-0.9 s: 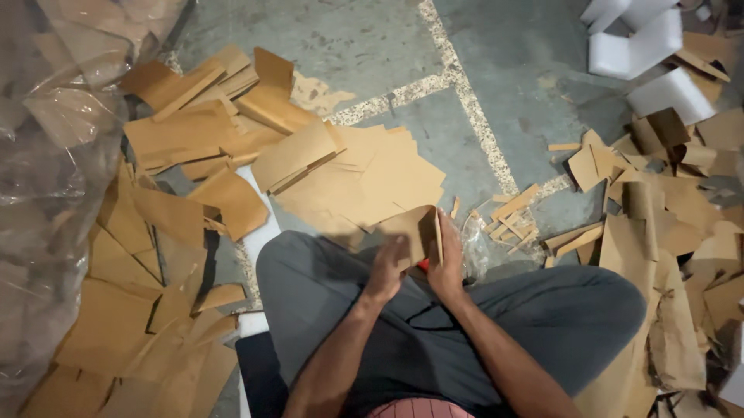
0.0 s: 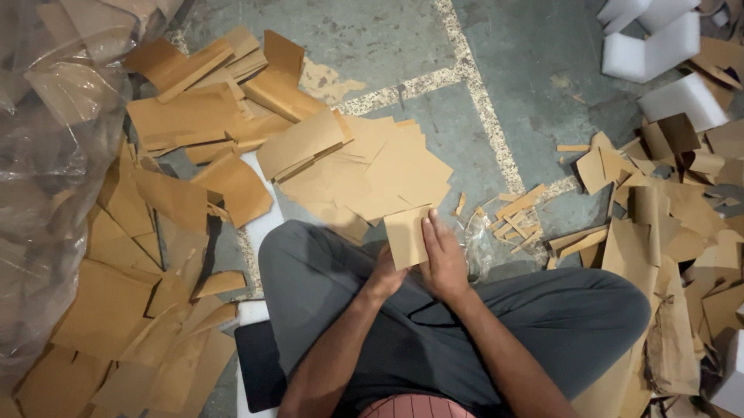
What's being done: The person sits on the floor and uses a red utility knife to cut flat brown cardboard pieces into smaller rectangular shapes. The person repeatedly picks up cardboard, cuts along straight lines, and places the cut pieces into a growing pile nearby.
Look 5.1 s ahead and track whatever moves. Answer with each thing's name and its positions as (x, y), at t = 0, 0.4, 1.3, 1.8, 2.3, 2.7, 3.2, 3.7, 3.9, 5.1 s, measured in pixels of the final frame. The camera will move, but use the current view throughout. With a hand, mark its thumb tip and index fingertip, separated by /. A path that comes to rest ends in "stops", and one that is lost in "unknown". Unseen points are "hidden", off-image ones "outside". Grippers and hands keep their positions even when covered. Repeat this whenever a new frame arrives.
small folded brown cardboard piece: (408, 237) (412, 235) (410, 233) (427, 244) (428, 245) (426, 248) (425, 245) (413, 239) (406, 235) (413, 228)
left hand: (408, 240)/(416, 234) (393, 232)/(409, 229) (403, 229)/(416, 231) (418, 244)/(430, 241) (422, 249)/(422, 247) (416, 245)/(418, 251) (411, 237)/(414, 235) (399, 230)/(398, 234) (390, 227)/(387, 232) (397, 221)/(396, 225)
right hand: (423, 248)/(428, 217) (406, 266)/(422, 218) (405, 271)/(411, 226) (457, 227)/(447, 235) (457, 228)/(453, 236) (453, 227)/(450, 242) (451, 230)/(444, 238) (436, 235)/(433, 241) (419, 246)/(425, 239) (435, 235)/(434, 244)

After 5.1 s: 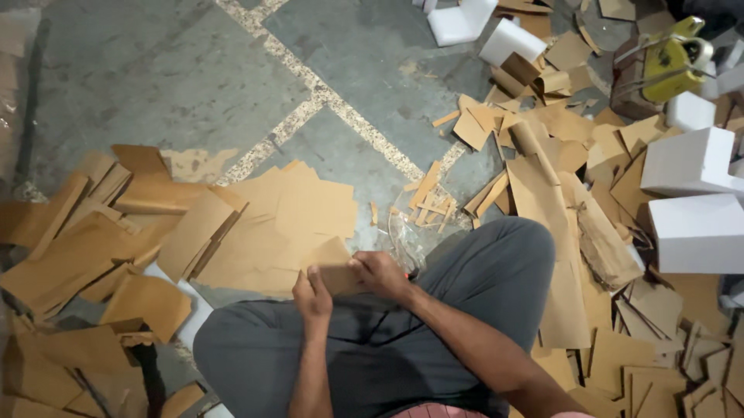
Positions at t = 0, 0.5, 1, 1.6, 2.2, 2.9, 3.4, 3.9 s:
small folded brown cardboard piece: (332, 266) (325, 258) (341, 245) hidden hidden hidden hidden hidden
flat brown cardboard sheet: hidden hidden hidden hidden (296, 238) (298, 232) (322, 240) (319, 257)
left hand: (314, 268)/(318, 270) (328, 272)/(322, 270) (338, 277)/(342, 285) (332, 275)/(336, 277) (333, 269)/(331, 270) (334, 268)/(333, 268) (301, 271)/(278, 262) (301, 280)/(305, 275)
right hand: (352, 264)/(357, 271) (356, 258)/(355, 261) (374, 237)/(369, 233) (442, 155)/(438, 145) (323, 232)/(324, 202) (322, 218)/(325, 191) (360, 220)/(353, 214) (353, 251)/(350, 216)

